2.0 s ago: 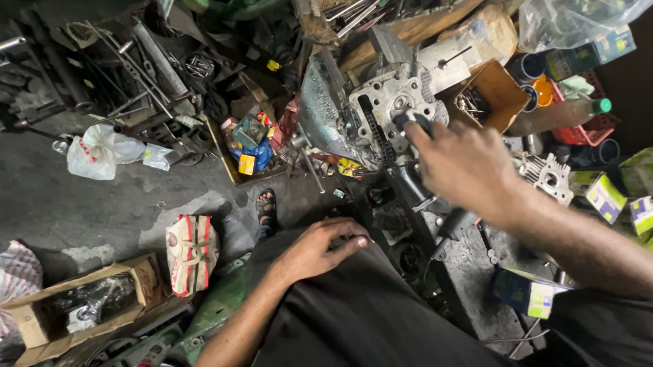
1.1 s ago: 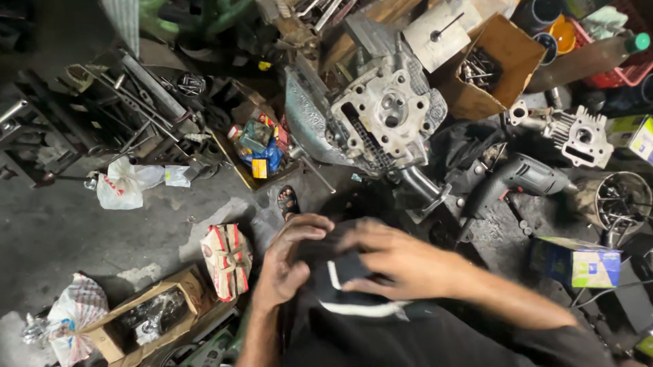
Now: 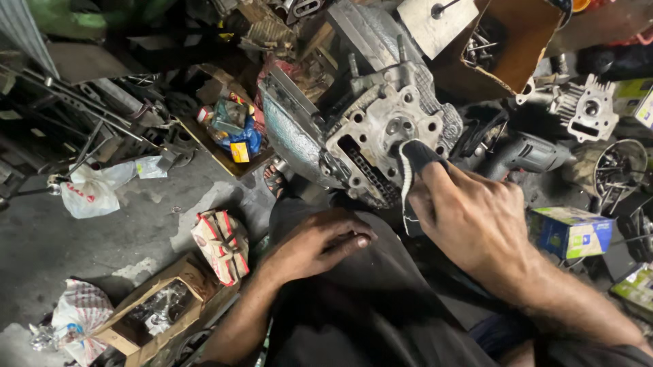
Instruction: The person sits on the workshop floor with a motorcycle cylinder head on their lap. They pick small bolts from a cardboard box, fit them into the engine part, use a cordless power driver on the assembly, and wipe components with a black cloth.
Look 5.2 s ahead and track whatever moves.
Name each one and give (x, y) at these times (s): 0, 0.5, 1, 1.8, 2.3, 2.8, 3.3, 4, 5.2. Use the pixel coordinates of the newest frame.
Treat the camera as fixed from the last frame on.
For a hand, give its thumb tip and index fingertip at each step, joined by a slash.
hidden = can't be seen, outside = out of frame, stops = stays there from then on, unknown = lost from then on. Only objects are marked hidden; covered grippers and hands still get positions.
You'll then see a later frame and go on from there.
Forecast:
black cloth with white stripes: (413, 178) (415, 172) (455, 178) (473, 205) (404, 214) (375, 139) (463, 227) (475, 230) (459, 139)
engine valve: (445, 7) (445, 7) (445, 7) (445, 7) (445, 7) (445, 7) (445, 7) (501, 35) (606, 214)
left hand: (364, 245)/(369, 236) (333, 226)/(337, 220) (332, 229)/(337, 221) (304, 217)/(312, 212) (286, 216)/(294, 213) (344, 233)/(348, 231) (432, 251)/(437, 243) (545, 29)/(550, 13) (612, 275)/(652, 275)
right hand: (415, 195)/(434, 188) (412, 200)/(425, 190) (443, 192)/(450, 186) (456, 205)/(437, 178) (427, 179)/(428, 147) (423, 189)/(402, 162) (544, 259)/(548, 247) (564, 215)/(541, 216) (568, 194)/(531, 175)

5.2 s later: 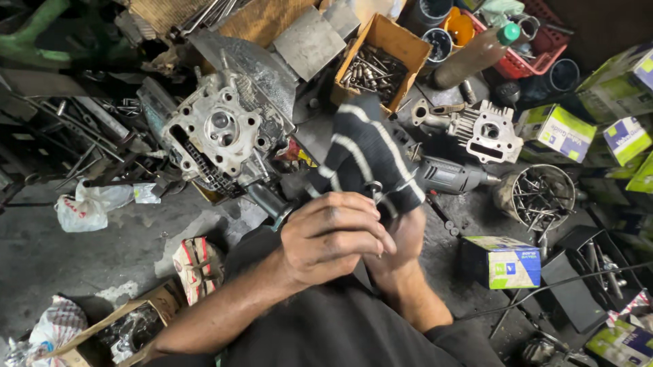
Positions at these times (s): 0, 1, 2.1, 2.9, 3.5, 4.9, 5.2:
black cloth with white stripes: (367, 158) (329, 239) (425, 1) stops
engine valve: (374, 191) (308, 234) (242, 191) (230, 129) stops
left hand: (367, 246)/(378, 238) (279, 266)/(299, 247) (192, 267)/(193, 243) (259, 247)/(270, 209) (254, 229)/(286, 209) (229, 198)/(248, 173) (225, 200)/(255, 175)
right hand: (397, 190)/(372, 174) (331, 258)/(315, 229) (240, 216)/(220, 196) (223, 116)/(214, 103) (218, 136)/(203, 126) (259, 174)/(225, 135) (239, 158)/(209, 149)

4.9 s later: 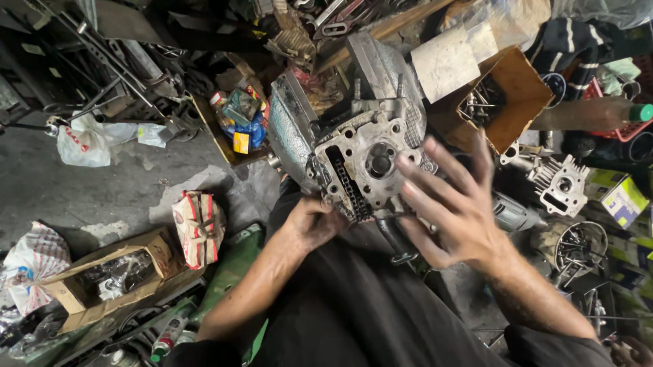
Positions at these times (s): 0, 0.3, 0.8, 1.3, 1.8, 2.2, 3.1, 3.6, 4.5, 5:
steel vise handle: (295, 189) (295, 189) (295, 189) (295, 189) (295, 189) (295, 189) (295, 189) (285, 192) (274, 195) (300, 181)
left hand: (329, 209)/(346, 183) (327, 212)/(354, 188) (332, 211)/(350, 194) (333, 211)/(353, 184) (334, 209)/(352, 182) (335, 209)/(350, 184) (329, 197)/(343, 184) (320, 192)/(334, 174) (288, 199)/(266, 177) (318, 164)/(324, 179)
right hand: (408, 217)/(408, 184) (407, 206)/(402, 203) (383, 191)/(375, 166) (386, 182)/(377, 161) (386, 181)/(378, 162) (386, 180)/(378, 163) (386, 185)/(377, 163) (627, 73)/(582, 82) outside (449, 227)/(430, 212)

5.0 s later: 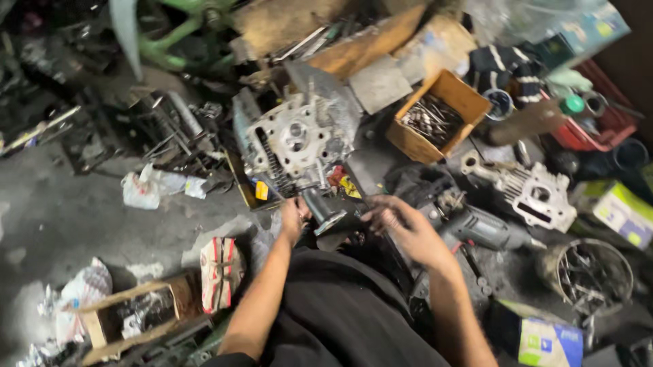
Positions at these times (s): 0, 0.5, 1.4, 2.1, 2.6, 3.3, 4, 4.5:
aluminium cylinder head with timing chain and intake pipe: (291, 141) (291, 141) (299, 145) (307, 154) (312, 140) (316, 148) (327, 161) (335, 167)
steel vise handle: (278, 194) (248, 190) hidden hidden hidden hidden hidden hidden
left hand: (294, 180)/(299, 193) (272, 219)/(275, 207) (294, 91)/(297, 89) (249, 221)/(248, 211) (292, 195)/(324, 204) (291, 206)/(322, 219) (267, 178)/(288, 177) (267, 168)/(286, 162)
right hand: (383, 212)/(369, 201) (377, 198)/(367, 186) (341, 214)/(319, 228) (375, 55)/(389, 66) (262, 80)/(261, 59) (256, 68)/(258, 28) (352, 173)/(331, 170) (370, 161)/(374, 184)

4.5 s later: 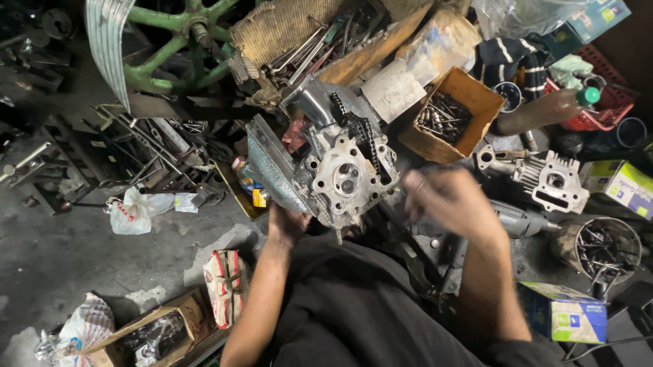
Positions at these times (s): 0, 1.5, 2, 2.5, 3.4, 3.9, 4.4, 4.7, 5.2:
dark grey rag: (438, 194) (438, 194) (438, 194) (438, 194) (409, 208) (414, 221) (415, 207) (447, 196) (447, 196)
short steel rod tool: hidden hidden hidden hidden hidden hidden hidden (528, 220) (468, 231)
steel vise handle: hidden (253, 189) (231, 145) (243, 150) stops
left hand: (280, 187)/(298, 177) (244, 162)/(267, 150) (218, 138)/(237, 127) (239, 188)/(244, 180) (384, 218)/(385, 206) (432, 231)/(426, 227) (432, 230)/(425, 214) (503, 241)/(510, 206) (476, 242)/(473, 230)
right hand: (407, 180)/(410, 200) (356, 205)/(384, 162) (364, 185)/(372, 163) (447, 102)/(480, 75) (408, 253)/(409, 231) (463, 207)/(460, 192) (484, 191)/(491, 184) (537, 227)/(553, 209) (465, 233)/(470, 224)

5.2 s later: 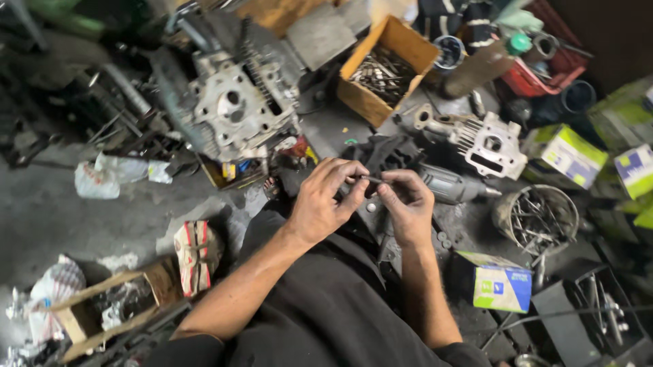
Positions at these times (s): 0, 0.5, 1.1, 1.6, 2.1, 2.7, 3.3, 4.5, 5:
short steel rod tool: (371, 179) (306, 179) hidden hidden hidden hidden hidden hidden hidden
left hand: (366, 184)/(362, 171) (300, 204)/(293, 164) (208, 171)/(222, 129) (204, 161)/(221, 128) (204, 162)/(224, 130) (195, 149)/(212, 124) (198, 135)/(211, 124) (197, 140)/(217, 126) (202, 145)/(215, 127)
right hand: (380, 186)/(385, 177) (326, 182)/(322, 169) (275, 157)/(272, 152) (269, 159)/(276, 145) (273, 160)/(272, 145) (275, 166)/(274, 153) (271, 182)/(276, 165) (258, 154)/(276, 141) (253, 157)/(263, 143)

